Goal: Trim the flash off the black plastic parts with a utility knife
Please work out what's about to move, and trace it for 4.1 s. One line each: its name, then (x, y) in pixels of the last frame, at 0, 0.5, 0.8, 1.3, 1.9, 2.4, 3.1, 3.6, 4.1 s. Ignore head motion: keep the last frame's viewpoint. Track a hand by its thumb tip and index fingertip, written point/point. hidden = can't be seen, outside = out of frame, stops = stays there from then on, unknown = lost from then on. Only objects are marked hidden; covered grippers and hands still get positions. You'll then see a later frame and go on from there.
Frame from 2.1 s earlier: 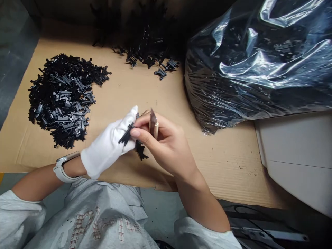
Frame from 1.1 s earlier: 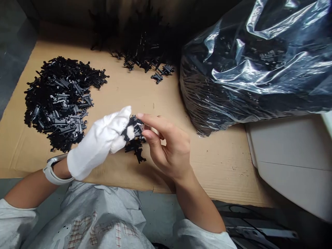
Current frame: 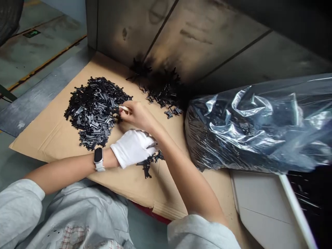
small utility knife: (123, 109) (173, 141) (167, 146) (171, 153) (172, 154) (174, 156) (192, 153) (197, 154) (186, 148)
black plastic part: (118, 117) (160, 135) (160, 138) (164, 148) (166, 150) (167, 152) (168, 154) (170, 152) (160, 145)
left hand: (155, 146)/(151, 146) (159, 131)/(151, 142) (162, 133)/(152, 144) (163, 149)/(157, 160) (171, 146)/(158, 165) (170, 147)/(159, 165) (172, 149)/(150, 165) (173, 148)/(163, 168) (157, 141)/(159, 145)
right hand: (124, 113)/(124, 115) (161, 133)/(163, 141) (168, 147)/(160, 130) (163, 154)/(164, 136) (166, 157)/(167, 138) (168, 158)/(167, 140) (180, 149)/(162, 148) (182, 151)/(175, 156) (191, 149)/(171, 137)

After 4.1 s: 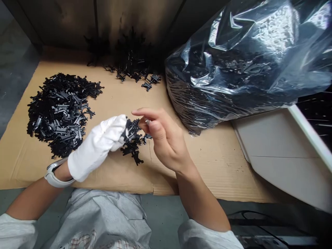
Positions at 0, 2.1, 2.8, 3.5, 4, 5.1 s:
small utility knife: (147, 122) (108, 112) (139, 98) (132, 130) (126, 136) (128, 135)
black plastic part: hidden hidden (120, 106) (122, 124) (123, 133) (123, 136)
left hand: (120, 125)/(128, 129) (123, 127)/(120, 126) unknown
right hand: (150, 121)/(130, 115) (100, 118)/(103, 116) (117, 109)/(120, 110) (130, 134)/(118, 111) (122, 139)/(111, 119) (128, 141)/(116, 122)

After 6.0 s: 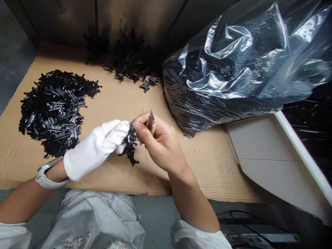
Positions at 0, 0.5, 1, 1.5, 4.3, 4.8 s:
small utility knife: (152, 124) (140, 131) (158, 105) (88, 101) (114, 141) (117, 139)
black plastic part: hidden hidden hidden (83, 107) (111, 138) (114, 140)
right hand: (133, 120)/(137, 134) (138, 134)/(123, 122) (161, 107)/(150, 96) (87, 108)/(83, 105) (111, 145)/(102, 125) (112, 145)/(105, 127)

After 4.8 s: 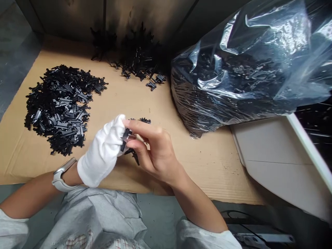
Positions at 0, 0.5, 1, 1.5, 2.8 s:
small utility knife: (131, 138) (163, 124) (155, 125) (165, 124) (111, 111)
black plastic part: (125, 139) (124, 134) (128, 133) (135, 132) hidden
left hand: (121, 128)/(134, 119) (126, 115)/(119, 141) (140, 124)/(123, 144) (139, 118)/(134, 135) (134, 131)/(131, 123)
right hand: (124, 145)/(118, 126) (138, 123)/(126, 126) (128, 125)/(137, 127) (136, 122)/(141, 121) (106, 116)/(103, 113)

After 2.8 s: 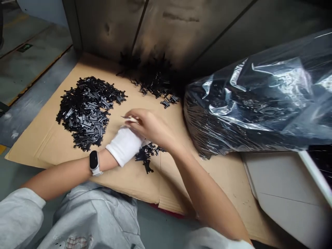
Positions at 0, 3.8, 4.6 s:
small utility knife: (130, 120) (184, 138) (183, 140)
left hand: (146, 142)/(144, 134) (161, 128)/(139, 150) (158, 133)/(147, 151)
right hand: (126, 123)/(123, 120) (163, 135)/(153, 137) (167, 133)/(163, 142)

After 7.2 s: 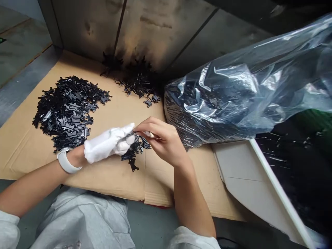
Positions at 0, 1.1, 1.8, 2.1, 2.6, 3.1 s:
small utility knife: (148, 134) (136, 138) (137, 140) (136, 140) (146, 138) (154, 132)
left hand: (136, 123)/(127, 139) (129, 132)/(127, 145) (134, 135)/(131, 146) (128, 130)/(128, 145) (130, 126)/(127, 151) (135, 128)/(123, 152)
right hand: (140, 131)/(134, 132) (132, 140)/(127, 124) (133, 143)/(128, 125) (134, 143)/(126, 125) (142, 144)/(130, 126) (139, 132)/(135, 135)

